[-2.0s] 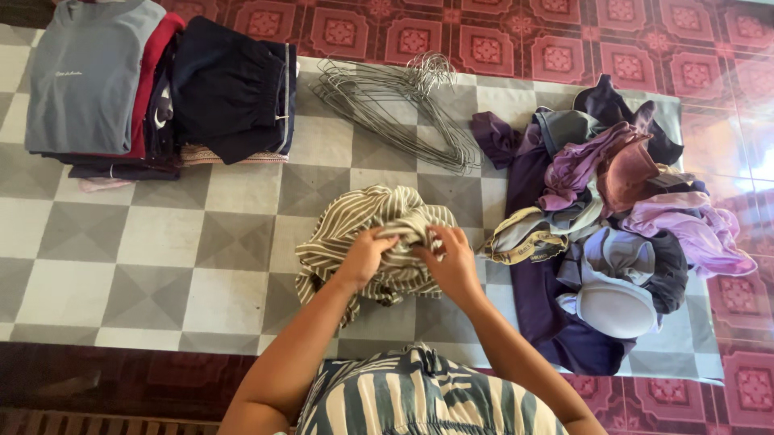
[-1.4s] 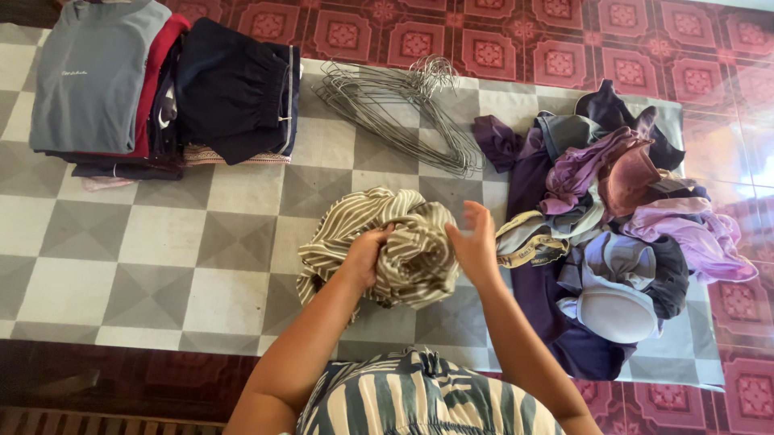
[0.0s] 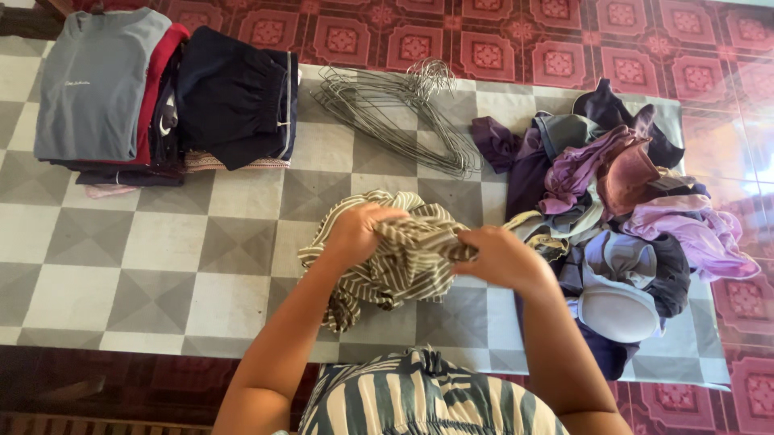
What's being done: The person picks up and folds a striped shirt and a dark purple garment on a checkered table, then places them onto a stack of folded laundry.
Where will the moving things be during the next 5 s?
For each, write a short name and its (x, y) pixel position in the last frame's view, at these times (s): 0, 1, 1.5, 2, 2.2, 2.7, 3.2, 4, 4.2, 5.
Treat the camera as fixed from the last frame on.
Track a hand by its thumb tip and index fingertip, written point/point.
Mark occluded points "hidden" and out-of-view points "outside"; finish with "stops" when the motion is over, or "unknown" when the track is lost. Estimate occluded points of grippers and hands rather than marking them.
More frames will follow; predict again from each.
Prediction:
olive and white striped shirt: (389, 256) (355, 235) (354, 277) (335, 197) (371, 230) (402, 242) (402, 214) (406, 183) (416, 137) (393, 236)
left hand: (390, 225)/(407, 216) (188, 199)/(163, 177) (190, 142)/(165, 127) unknown
right hand: (456, 265)/(463, 248) (537, 214)/(532, 207) (571, 240)/(573, 227) (647, 223)/(628, 206) (541, 318)/(522, 305) (498, 312)/(493, 309) (485, 261)/(495, 252) (534, 185)/(528, 181) (560, 136)/(552, 143) (505, 276)/(507, 277)

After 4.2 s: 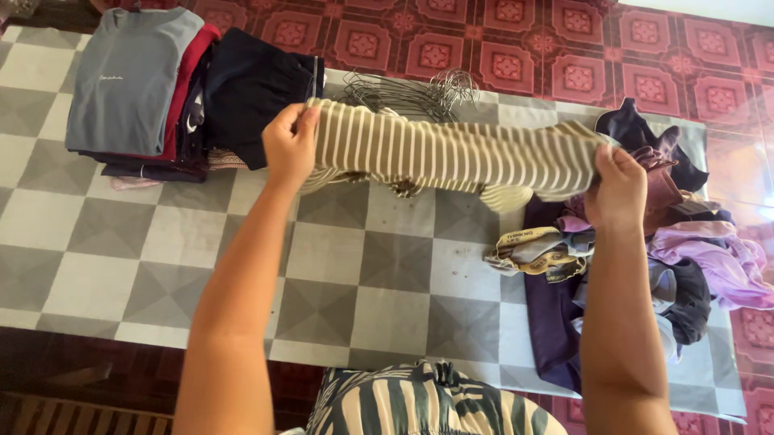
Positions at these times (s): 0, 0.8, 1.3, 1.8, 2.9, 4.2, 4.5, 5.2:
olive and white striped shirt: (441, 155) (408, 250) (416, 248) (432, 236) (416, 240) (482, 107) (446, 200) (433, 243)
left hand: (315, 112)/(313, 118) (317, 270)/(310, 255) (421, 215)/(438, 194) (398, 190)/(399, 178) (362, 314)/(356, 310) (313, 39)/(315, 57) (332, 229)/(330, 233) (337, 290)/(331, 287)
right hand: (587, 161)/(578, 167) (519, 295)/(520, 297) (488, 220)/(482, 206) (528, 199)/(540, 189) (482, 274)/(484, 244) (683, 132)/(682, 122) (555, 279)/(551, 279) (523, 323)/(524, 332)

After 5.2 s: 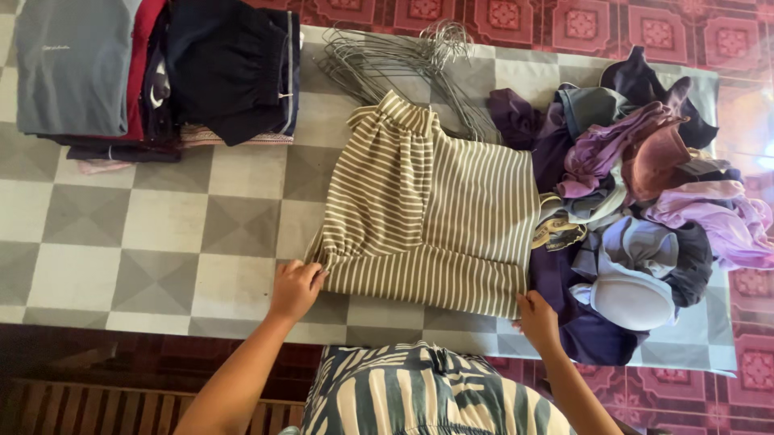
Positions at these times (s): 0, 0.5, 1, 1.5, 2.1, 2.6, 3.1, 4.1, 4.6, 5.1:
olive and white striped shirt: (426, 220) (427, 218) (426, 226) (425, 219) (429, 215) (431, 223) (431, 222) (426, 244) (420, 246) (393, 254)
left hand: (325, 274)/(319, 271) (319, 279)/(311, 270) (343, 226)/(314, 205) (348, 231)/(343, 206) (329, 265)/(341, 248) (333, 223)/(318, 202) (383, 126)/(372, 93) (310, 253)/(319, 248) (365, 218)/(364, 196) (384, 221)/(379, 219)
right hand: (518, 297)/(519, 305) (524, 299)/(532, 297) (441, 171)/(462, 142) (507, 215)/(501, 216) (509, 269)/(518, 271) (516, 255)/(528, 242) (503, 166)/(503, 139) (514, 302)/(510, 290) (493, 249)/(492, 239) (439, 247)/(442, 223)

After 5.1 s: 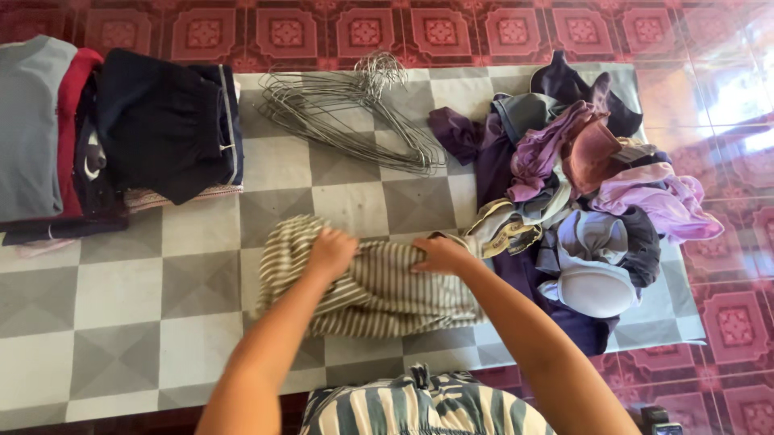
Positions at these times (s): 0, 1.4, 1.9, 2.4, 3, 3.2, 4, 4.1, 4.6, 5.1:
olive and white striped shirt: (369, 284) (346, 309) (341, 317) (361, 302) (356, 306) (360, 304) (358, 302) (357, 304) (358, 304) (365, 302)
left hand: (356, 252)/(351, 251) (254, 327)/(237, 316) (250, 330)/(249, 321) (280, 273)/(275, 259) (292, 286)/(280, 274) (296, 283)/(282, 268) (365, 333)/(371, 322) (361, 339)/(367, 329) (349, 337)/(349, 325) (293, 280)/(287, 274)
right hand: (413, 270)/(414, 246) (285, 247)/(292, 253) (329, 388)/(313, 392) (448, 291)/(441, 289) (440, 285)/(440, 274) (446, 280)/(454, 264) (417, 284)/(414, 275) (421, 284)/(425, 256) (449, 279)/(464, 282) (440, 283)/(451, 278)

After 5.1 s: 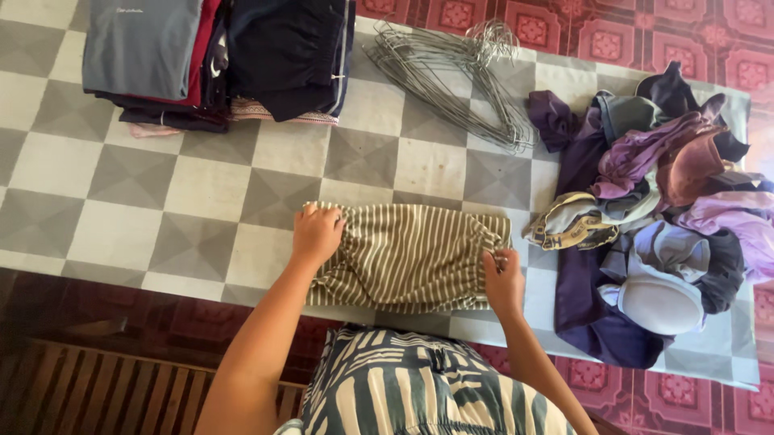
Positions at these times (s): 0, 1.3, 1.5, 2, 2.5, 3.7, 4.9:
olive and white striped shirt: (409, 257) (409, 256) (407, 257) (418, 254) (469, 261) (467, 256) (457, 256)
left hand: (344, 222)/(339, 215) (339, 271)/(317, 243) (328, 291)/(292, 269) (371, 255)/(375, 242) (416, 225)/(406, 203) (471, 241)/(465, 208) (468, 239)/(459, 208)
right hand: (485, 256)/(496, 254) (412, 267)/(417, 239) (349, 302)/(351, 255) (378, 259)/(377, 243) (493, 293)/(486, 282) (538, 225)/(535, 220) (499, 218)/(494, 218)

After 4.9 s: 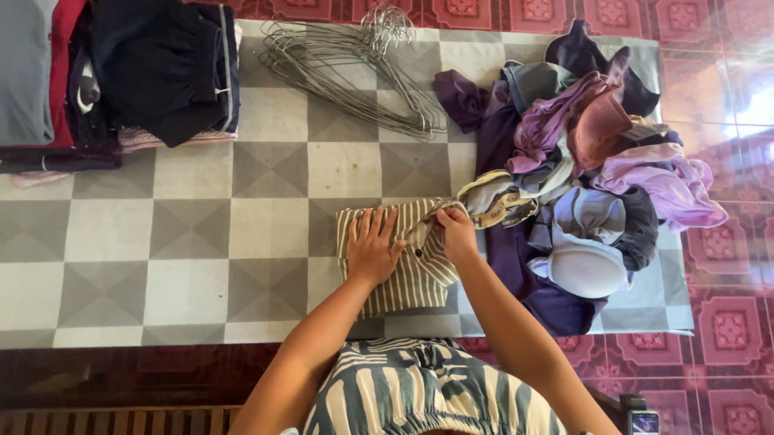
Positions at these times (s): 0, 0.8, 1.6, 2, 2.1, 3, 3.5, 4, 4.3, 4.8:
olive and white striped shirt: (402, 256) (401, 257) (404, 258) (401, 268) (403, 268) (400, 234) (398, 240) (390, 245) stops
left hand: (406, 241)/(394, 209) (403, 241)/(391, 210) (360, 213)/(354, 205) (366, 224)/(361, 215) (365, 223)/(360, 217) (379, 295)/(374, 264) (347, 289)/(346, 288) (342, 283)/(342, 269) (390, 248)/(381, 214) (373, 241)/(353, 210)
right hand: (441, 210)/(437, 210) (456, 209)/(451, 220) (445, 206)/(453, 189) (390, 225)/(388, 209) (394, 225)/(395, 210) (428, 268)/(447, 287) (439, 290)/(438, 289) (438, 278)/(448, 267) (382, 256)/(379, 225) (386, 259)/(378, 232)

